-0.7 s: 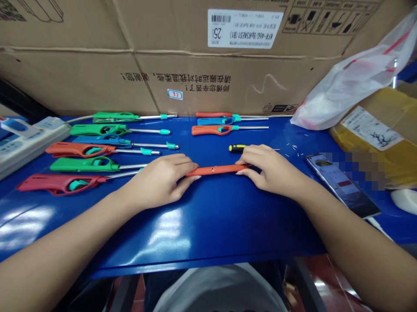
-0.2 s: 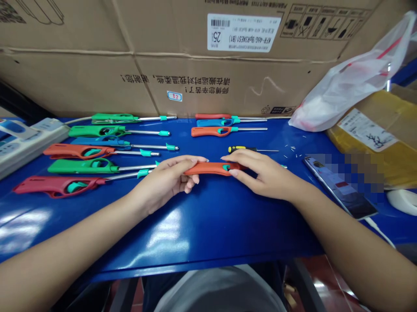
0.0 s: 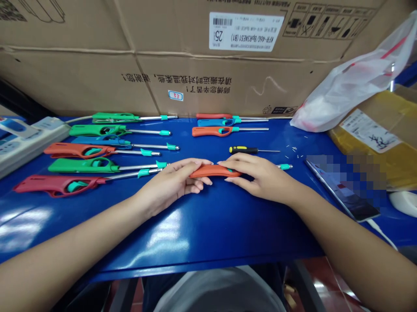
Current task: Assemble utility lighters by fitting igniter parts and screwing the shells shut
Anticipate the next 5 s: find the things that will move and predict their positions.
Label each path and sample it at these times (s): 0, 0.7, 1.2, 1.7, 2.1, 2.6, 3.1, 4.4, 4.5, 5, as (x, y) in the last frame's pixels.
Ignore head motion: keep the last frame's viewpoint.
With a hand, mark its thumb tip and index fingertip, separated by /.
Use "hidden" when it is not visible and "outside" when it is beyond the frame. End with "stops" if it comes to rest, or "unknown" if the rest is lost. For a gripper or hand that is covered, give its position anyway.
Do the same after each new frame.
orange utility lighter: (217, 171) (219, 175) (219, 169) (221, 161) (217, 176) (210, 162) (218, 172) (217, 171) (217, 168) (220, 173)
left hand: (203, 161)/(211, 163) (212, 183)/(218, 175) (210, 177)/(211, 168) (202, 166)/(202, 159) (210, 183)/(216, 175) (204, 167)/(201, 172) (212, 175)/(208, 184) (213, 175)/(212, 173) (211, 177)/(214, 169) (209, 180)/(218, 171)
right hand: (228, 179)/(218, 166) (228, 180)/(221, 171) (240, 170)/(235, 171) (243, 165)/(242, 166) (238, 172)/(236, 172) (271, 155)/(264, 143) (249, 175)/(244, 170) (245, 172)/(238, 169) (243, 171)/(237, 167) (241, 175)/(236, 173)

